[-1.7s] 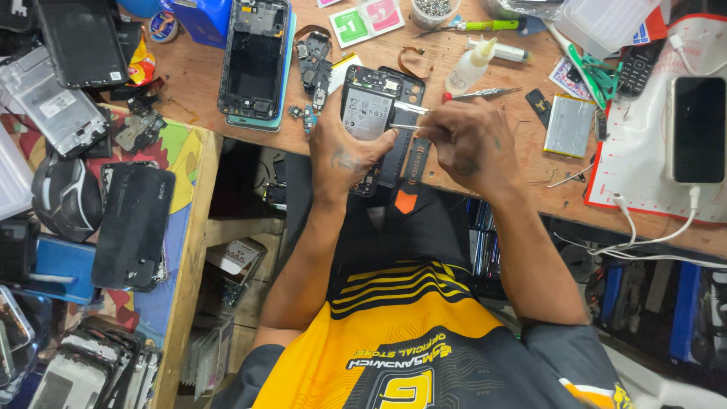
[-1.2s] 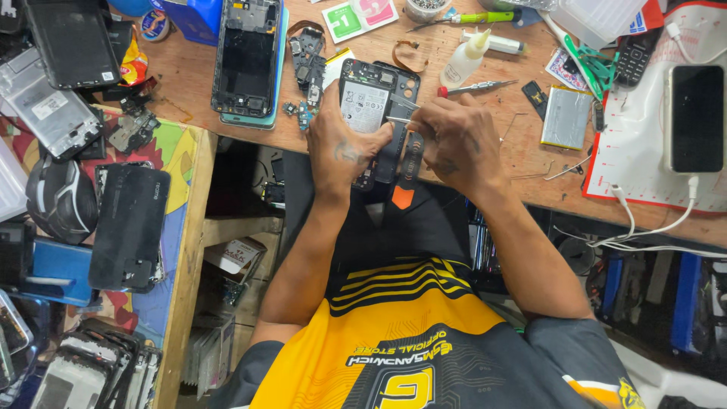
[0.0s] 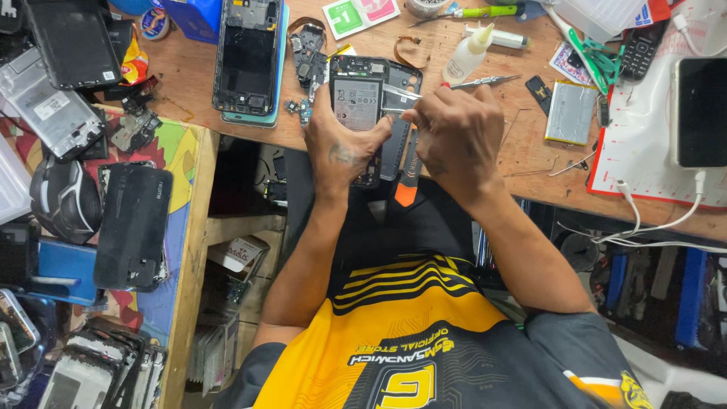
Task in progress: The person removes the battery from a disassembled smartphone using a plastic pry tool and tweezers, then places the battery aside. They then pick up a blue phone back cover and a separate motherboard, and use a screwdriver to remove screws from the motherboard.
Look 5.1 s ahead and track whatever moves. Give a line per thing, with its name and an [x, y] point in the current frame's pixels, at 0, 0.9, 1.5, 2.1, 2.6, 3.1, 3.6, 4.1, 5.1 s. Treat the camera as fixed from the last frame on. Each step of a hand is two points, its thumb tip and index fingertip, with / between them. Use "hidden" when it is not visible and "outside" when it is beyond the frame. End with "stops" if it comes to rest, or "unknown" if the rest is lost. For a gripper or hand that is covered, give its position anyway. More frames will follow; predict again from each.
black phone chassis with silver plate: [356, 120] [363, 118] [363, 115] [365, 117] [365, 117] [361, 117] [373, 120] stops
phone battery with printed label: [356, 107] [364, 104] [364, 102] [366, 102] [365, 104] [361, 103] [374, 106] stops
left hand: [390, 118]/[349, 90] [401, 115]/[353, 83] [409, 109]/[351, 88] [413, 109]/[350, 77] [414, 110]/[350, 83] [400, 112]/[352, 95] [416, 116]/[357, 94] [406, 115]/[355, 94] [410, 116]/[357, 108]

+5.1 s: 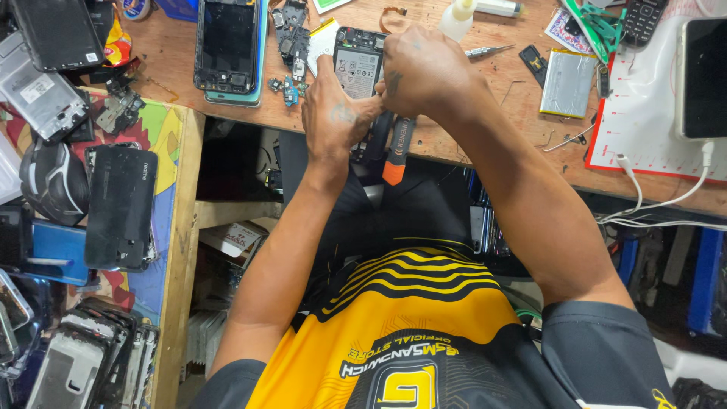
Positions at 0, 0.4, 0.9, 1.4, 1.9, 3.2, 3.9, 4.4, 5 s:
black phone chassis with silver plate: [356, 92] [355, 89] [356, 92] [345, 82] [360, 75] [357, 55] [363, 56] [356, 63] [367, 59]
phone battery with printed label: [356, 76] [356, 73] [356, 75] [342, 65] [357, 59] [318, 55] [224, 113] hidden hidden
thin metal pry tool: hidden hidden hidden [484, 88] [491, 102] stops
left hand: [396, 83]/[342, 77] [392, 83]/[340, 72] [392, 84]/[338, 72] [382, 73]/[341, 44] [389, 59]/[325, 33] [287, 38]/[316, 65] [197, 110]/[227, 120] [236, 174]/[242, 171] [260, 159]/[261, 160]
right hand: [384, 91]/[401, 75] [383, 88]/[399, 74] [386, 80]/[404, 61] [484, 93]/[488, 87] [376, 121]/[372, 75] [378, 84]/[375, 54] [386, 76]/[388, 37] [379, 76]/[389, 37] [395, 78]/[404, 42]

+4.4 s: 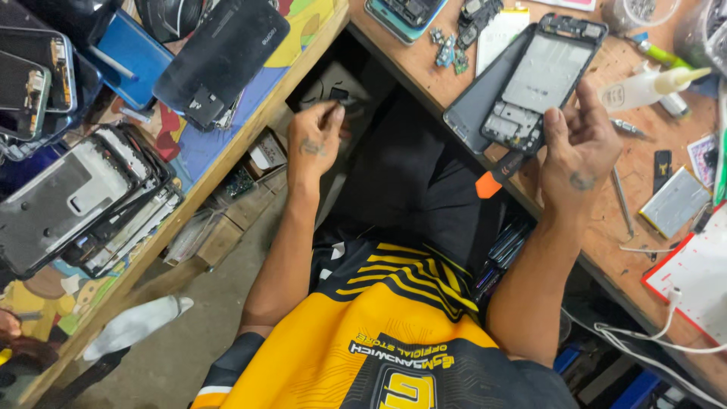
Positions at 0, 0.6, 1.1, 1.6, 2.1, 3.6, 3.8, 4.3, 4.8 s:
black phone chassis with silver plate: [543, 84] [546, 90] [547, 76] [540, 124] [530, 141] [55, 248] [62, 248] [59, 234] [59, 234]
hollow black phone midframe: [407, 9] [407, 9] [407, 9] [407, 9] [407, 9] [407, 9] [407, 9] [407, 9] outside
orange and black utility knife: [504, 168] [504, 168] [504, 168] [504, 168] [504, 168] [504, 168] [504, 168] [504, 168] [537, 174]
left hand: [341, 108]/[342, 108] [334, 100]/[333, 101] [343, 112]/[343, 105] [504, 137]/[548, 107] [508, 110]/[522, 105] [188, 299]/[194, 295] [238, 271]/[243, 267] [416, 63]/[404, 54] [447, 15]/outside
right hand: [550, 108]/[579, 78] [555, 118]/[582, 90] [555, 110]/[579, 75] [569, 160]/[590, 115] [580, 163]/[588, 126] [114, 268]/[9, 219] [132, 253]/[22, 196] [442, 138]/[471, 81] [513, 180]/[522, 163]

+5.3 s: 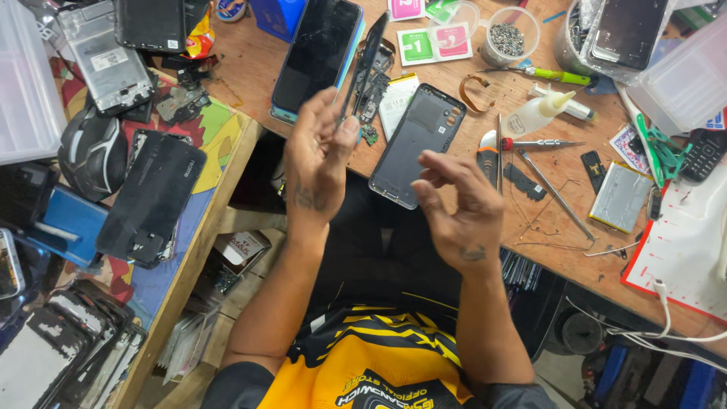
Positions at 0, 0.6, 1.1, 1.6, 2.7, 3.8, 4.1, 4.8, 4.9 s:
hollow black phone midframe: [361, 74] [354, 104] [272, 58] [42, 365] [50, 367] hidden hidden hidden hidden
blue phone back cover: [315, 57] [315, 57] hidden hidden hidden [341, 36] [355, 31] [437, 114] [444, 132]
phone screen assembly with orange flex cables: [316, 55] [316, 55] [316, 55] [316, 55] [316, 55] [346, 34] [352, 32] [419, 97] [429, 107]
left hand: [352, 120]/[335, 90] [332, 140]/[350, 108] [239, 189]/[247, 155] [240, 173]/[255, 164] [260, 171]/[270, 163] [361, 66]/[319, 23] [367, 72]/[326, 25] [406, 135]/[436, 125] [407, 152]/[447, 143]
right hand: [414, 186]/[425, 153] [340, 188]/[352, 169] [304, 144]/[319, 133] [34, 346]/outside [39, 329]/[44, 313] [374, 82]/[378, 64] [424, 95]/[429, 79] [484, 185]/[494, 172] [491, 188]/[503, 174]

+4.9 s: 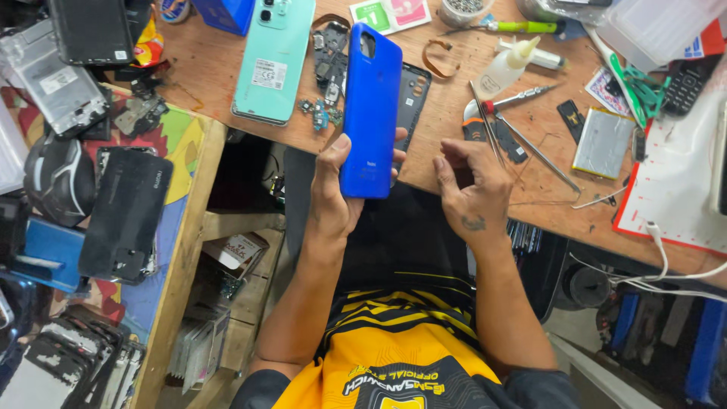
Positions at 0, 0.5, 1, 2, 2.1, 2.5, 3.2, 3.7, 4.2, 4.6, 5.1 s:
blue phone back cover: [370, 111] [422, 136] [431, 138] [435, 134] [435, 132] [430, 130] [411, 126] [386, 118] [379, 114] [381, 112] [388, 117]
phone screen assembly with orange flex cables: [367, 86] [429, 134] [454, 138] [454, 129] [455, 127] [460, 123] [471, 130] [461, 137] [457, 139] stops
left hand: [340, 137]/[385, 121] [422, 166]/[421, 123] [420, 166]/[416, 132] [432, 202]/[431, 150] [434, 197]/[431, 146] [426, 181]/[422, 137] [382, 177]/[376, 131] [363, 161]/[355, 121] [357, 163]/[347, 121] [362, 161]/[349, 120] [377, 170]/[360, 125]
right hand: [439, 159]/[448, 144] [451, 187]/[455, 152] [447, 164]/[466, 114] [428, 171]/[457, 107] [428, 169]/[458, 103] [446, 166]/[461, 103] [497, 146]/[462, 134] [477, 145]/[465, 122] [457, 153]/[486, 116] [449, 162]/[470, 125] [420, 159]/[422, 141]

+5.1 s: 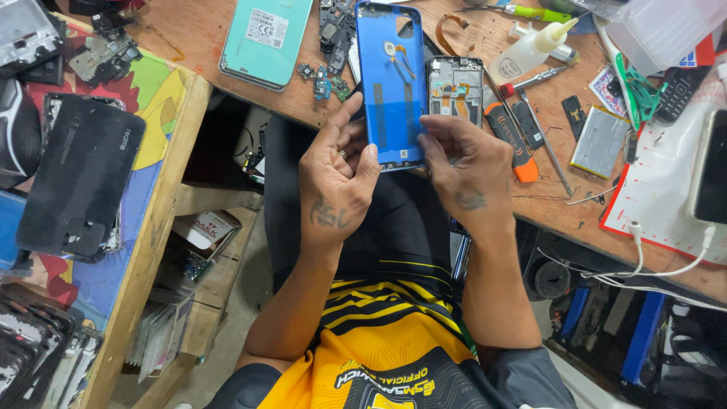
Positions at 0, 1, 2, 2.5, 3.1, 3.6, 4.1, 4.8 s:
blue phone back cover: [393, 86] [351, 71] outside outside hidden hidden hidden hidden
phone screen assembly with orange flex cables: [456, 114] [456, 114] [456, 114] [456, 114] [479, 110] [460, 121] [463, 126] [466, 128]
left hand: [377, 146]/[360, 94] [346, 135]/[324, 85] [20, 408]/outside [143, 318]/[104, 326] [467, 160]/[473, 125] [475, 146]/[457, 86] [450, 154]/[455, 97] [461, 152]/[466, 107]
right hand: [423, 138]/[426, 118] outside outside [33, 188]/[25, 146] [524, 157]/[542, 131] [491, 148]/[505, 122] [487, 92]/[494, 72] [504, 105]/[511, 104]

